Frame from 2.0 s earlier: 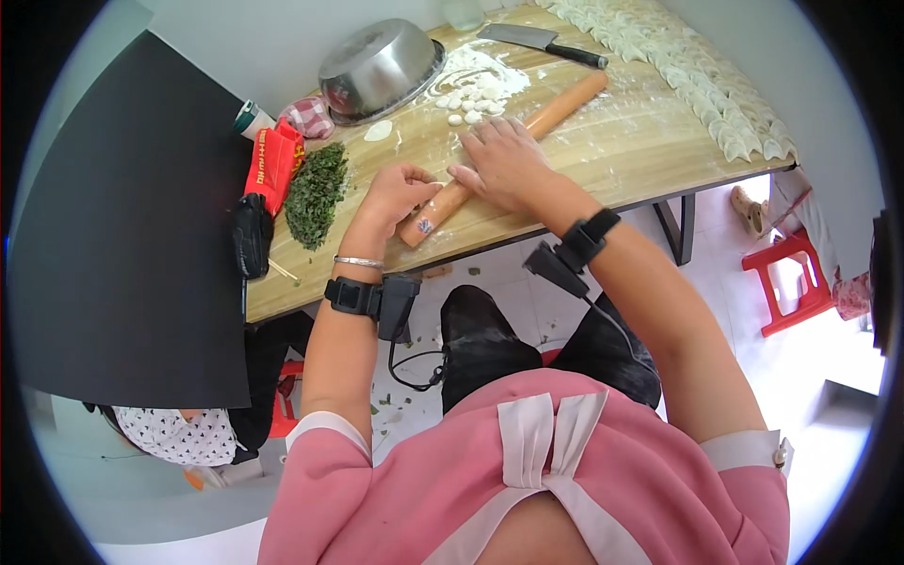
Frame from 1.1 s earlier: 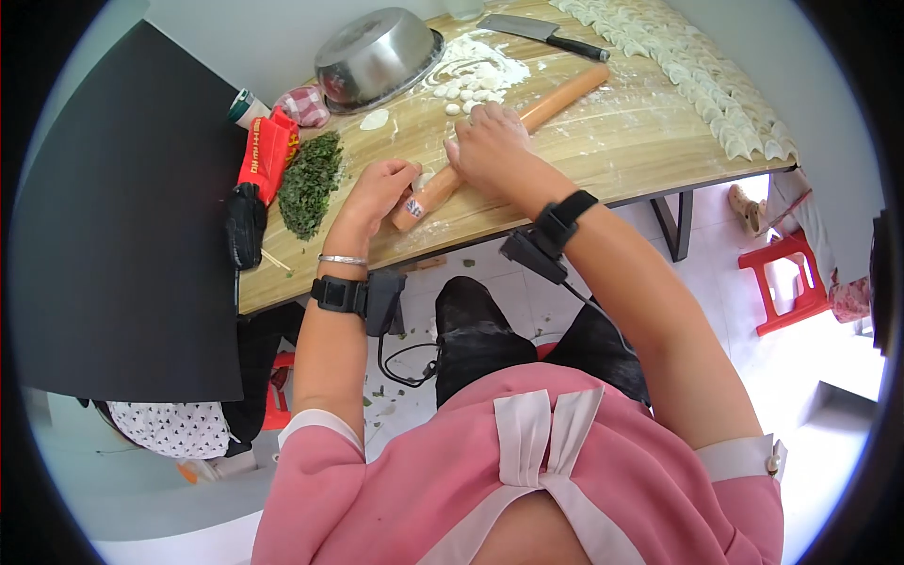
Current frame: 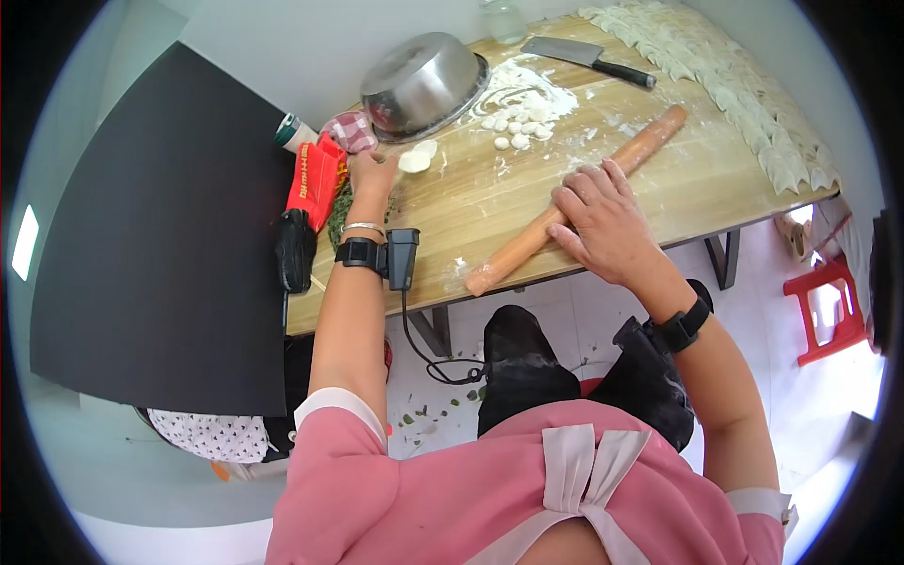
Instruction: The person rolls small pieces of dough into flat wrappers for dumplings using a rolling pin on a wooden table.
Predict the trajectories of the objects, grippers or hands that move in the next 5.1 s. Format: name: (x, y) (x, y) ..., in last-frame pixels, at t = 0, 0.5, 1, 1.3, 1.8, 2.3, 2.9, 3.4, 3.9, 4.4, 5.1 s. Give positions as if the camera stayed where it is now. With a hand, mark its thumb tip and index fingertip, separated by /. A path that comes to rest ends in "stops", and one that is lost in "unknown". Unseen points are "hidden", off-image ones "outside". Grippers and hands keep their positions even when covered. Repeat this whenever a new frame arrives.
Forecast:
wooden rolling pin: (578, 199) (583, 196) (578, 205) (577, 205) (579, 205) (582, 201) (585, 197) (585, 208) (562, 187) (580, 229) (570, 204)
small white dough piece: (501, 143) (506, 146) (479, 229) (476, 227) (480, 230) (482, 229) (501, 233) (499, 232) (501, 231) (503, 229) (499, 217)
left hand: (390, 155)/(383, 158) (505, 155)/(500, 143) (473, 197)/(470, 193) (491, 193)/(483, 166) (497, 189)/(487, 162) (486, 222)/(481, 212) (505, 237)/(503, 230) (499, 236)/(496, 231) (486, 201)/(484, 218) (500, 224)/(495, 219) (500, 216)/(498, 220)

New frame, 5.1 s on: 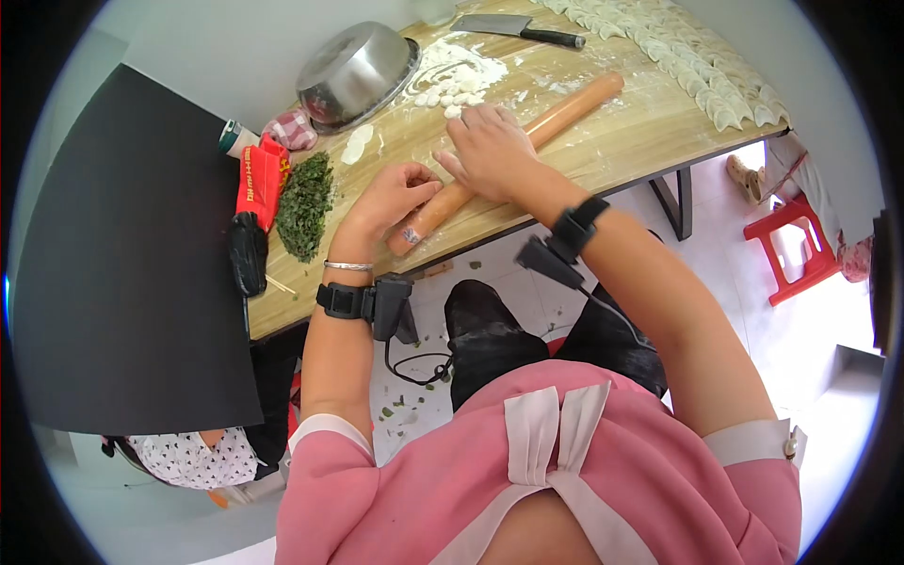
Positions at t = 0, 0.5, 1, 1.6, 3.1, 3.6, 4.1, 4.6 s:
small white dough piece: (438, 185) (439, 196) (436, 179) (432, 191) (434, 196) (421, 203) (426, 198) (430, 187)
left hand: (438, 183)/(437, 188) (425, 178)/(424, 200) (436, 177)/(432, 185) (423, 173)/(422, 192) (437, 200)/(432, 199) (408, 186)/(407, 199) (423, 194)/(418, 198) (425, 184)/(423, 190)
right hand: (444, 152)/(457, 131) (457, 168)/(462, 135) (439, 145)/(440, 102) (456, 151)/(458, 119) (467, 169)/(472, 141) (461, 169)/(474, 147) (460, 169)/(464, 146) (441, 160)/(460, 140)

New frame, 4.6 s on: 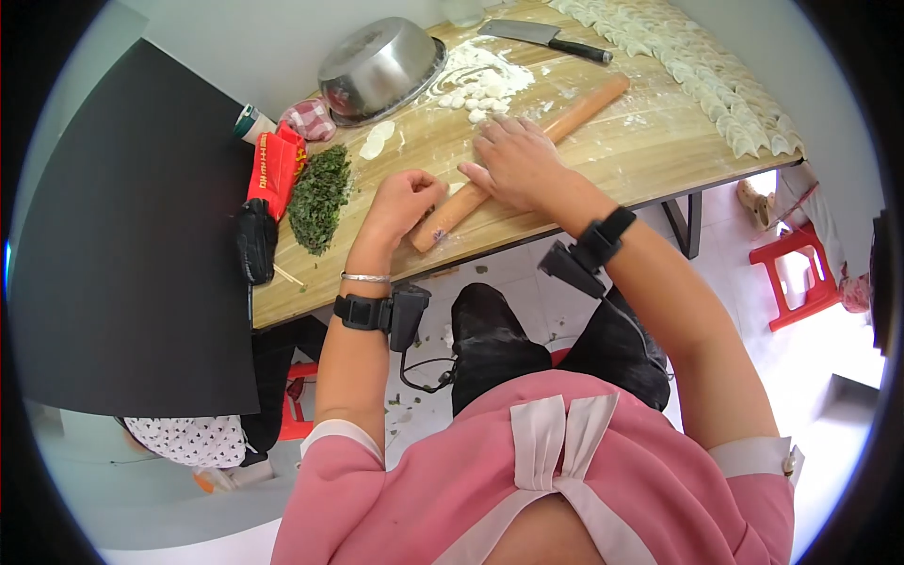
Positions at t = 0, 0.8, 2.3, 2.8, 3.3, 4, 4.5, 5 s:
wooden rolling pin: (520, 161) (541, 178) (530, 176) (512, 156) (535, 173) (540, 164) (543, 160) (548, 161)
small white dough piece: (451, 189) (452, 205) (443, 202) (439, 188) (432, 189) (383, 130) (378, 138) (378, 138)
bunch of small dough pieces: (475, 100) (475, 100) (475, 100) (475, 100) (475, 100) (475, 100) (490, 101) (500, 110)
left hand: (446, 187)/(443, 192) (448, 200)/(443, 202) (436, 187)/(436, 194) (437, 190)/(434, 195) (424, 187)/(425, 189) (384, 132)/(381, 132) (486, 109)/(476, 76) (494, 122)/(492, 94)
right hand: (465, 164)/(483, 145) (508, 212)/(518, 180) (500, 205)/(507, 167) (460, 167)/(481, 145) (513, 209)/(515, 171) stops

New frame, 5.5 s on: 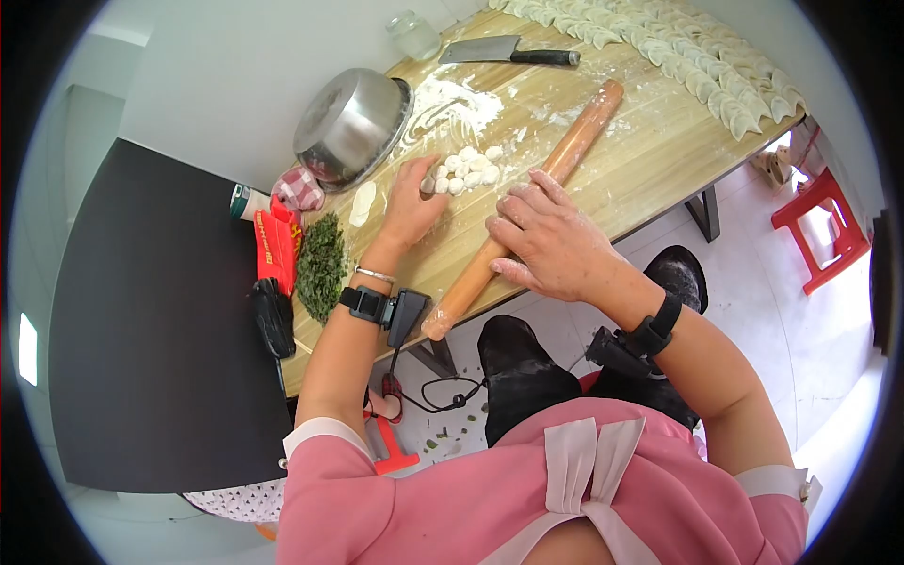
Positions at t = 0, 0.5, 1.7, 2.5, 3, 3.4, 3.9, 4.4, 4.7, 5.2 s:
wooden rolling pin: (525, 209) (526, 215) (527, 237) (501, 209) (530, 231) (509, 204) (534, 227) (520, 202) (539, 227) (521, 197)
small white dough piece: (441, 185) (438, 204) (449, 267) (454, 268) (457, 269) (457, 268) (456, 265) (456, 259) (456, 255) (452, 252)
left hand: (442, 194)/(437, 157) (438, 211)/(430, 191) (453, 264)/(447, 264) (442, 252)/(440, 257) (449, 266)/(441, 271) (441, 250)/(439, 258) (451, 259)/(444, 269) (448, 244)/(446, 250) (455, 260)/(448, 258) (437, 240)/(438, 254)
right hand: (496, 264)/(503, 225) (496, 262)/(505, 226) (496, 274)/(507, 237) (445, 200)/(440, 189) (463, 239)/(467, 216) (434, 209)/(434, 190) (476, 259)/(491, 233) (457, 209)/(463, 192) (482, 259)/(498, 232) (457, 203)/(454, 190)

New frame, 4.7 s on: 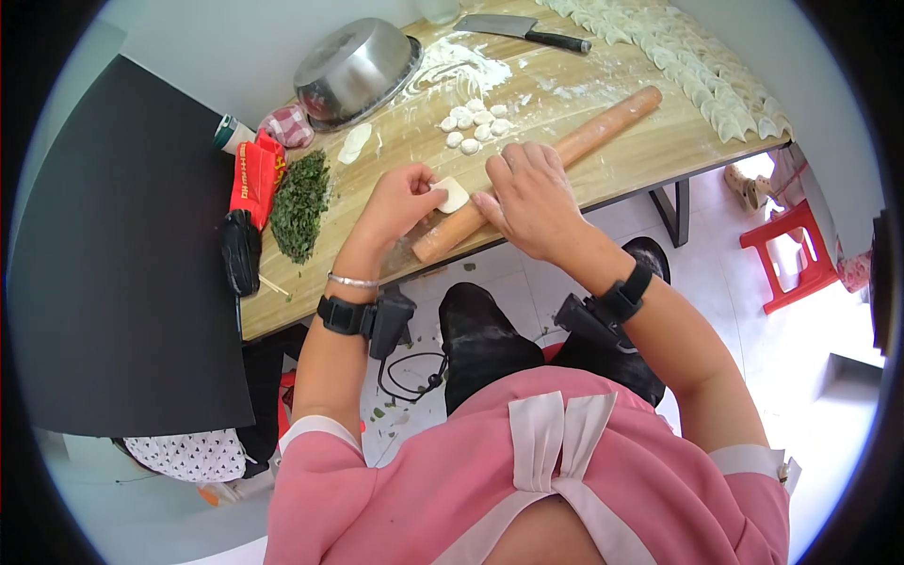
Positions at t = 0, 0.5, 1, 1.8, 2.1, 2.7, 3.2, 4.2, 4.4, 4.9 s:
wooden rolling pin: (538, 174) (520, 151) (545, 173) (531, 158) (545, 168) (529, 147) (550, 168) (551, 167) (550, 169) (534, 148)
small white dough piece: (449, 195) (445, 191) (441, 187) (435, 187) (435, 197) (437, 199) (439, 201) (426, 184) (432, 204) (420, 194)
left hand: (448, 199)/(440, 197) (432, 178)/(429, 193) (443, 189)/(436, 190) (439, 187)/(433, 190) (432, 191)/(429, 189) (431, 178)/(430, 188) (432, 186)/(436, 191) (420, 177)/(425, 174) (423, 186)/(430, 188) (415, 177)/(424, 192)
right hand: (480, 195)/(498, 173) (458, 147)/(457, 135) (482, 190)/(499, 172) (461, 166)/(472, 149) (481, 196)/(501, 177) (456, 151)/(464, 136) (486, 192)/(503, 175) (490, 194)/(509, 176) (487, 197)/(507, 178) (462, 149)/(477, 140)

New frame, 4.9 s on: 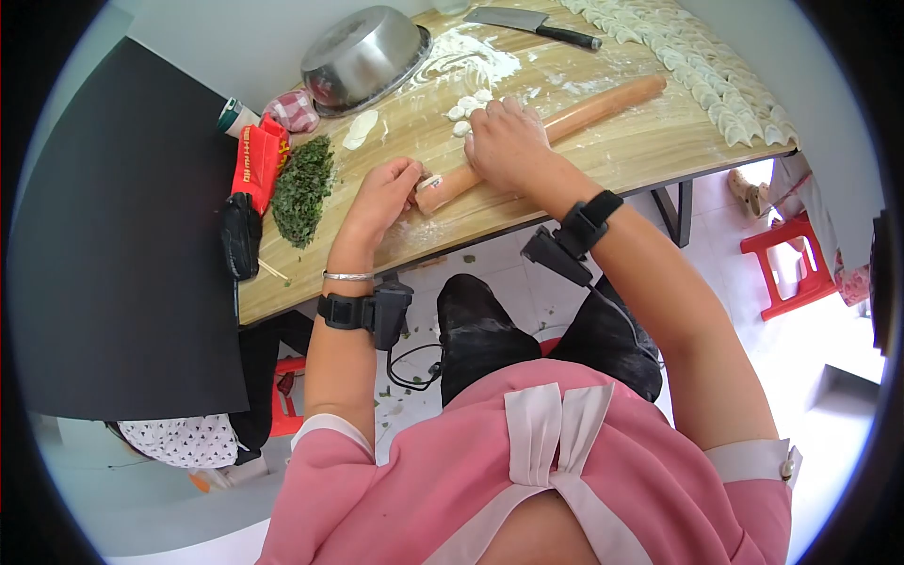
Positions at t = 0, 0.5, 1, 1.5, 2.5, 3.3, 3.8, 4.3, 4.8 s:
wooden rolling pin: (541, 141) (559, 162) (560, 160) (548, 150) (556, 153) (561, 152) (562, 152) (561, 160) (549, 158)
small white dough piece: (425, 181) (437, 182) (429, 197) (436, 187) (405, 173) (361, 126) stops
small white dough piece: (460, 129) (460, 129) (460, 129) (460, 129) (460, 129) (460, 129) (444, 172) (441, 191) (437, 196)
left hand: (420, 165)/(429, 180) (438, 181)/(437, 173) (436, 183)/(431, 173) (425, 159)/(426, 163) (396, 163)/(398, 161) (446, 135)/(451, 117) (441, 175)/(432, 162) (440, 196)/(433, 188) (434, 197)/(434, 193)
right hand: (469, 139)/(484, 130) (496, 194)/(515, 171) (493, 193)/(510, 167) (469, 152)/(481, 140) (491, 181)/(510, 160) (492, 182)/(512, 160) (493, 184)/(512, 162) (492, 187)/(512, 167) (464, 172)/(479, 165)

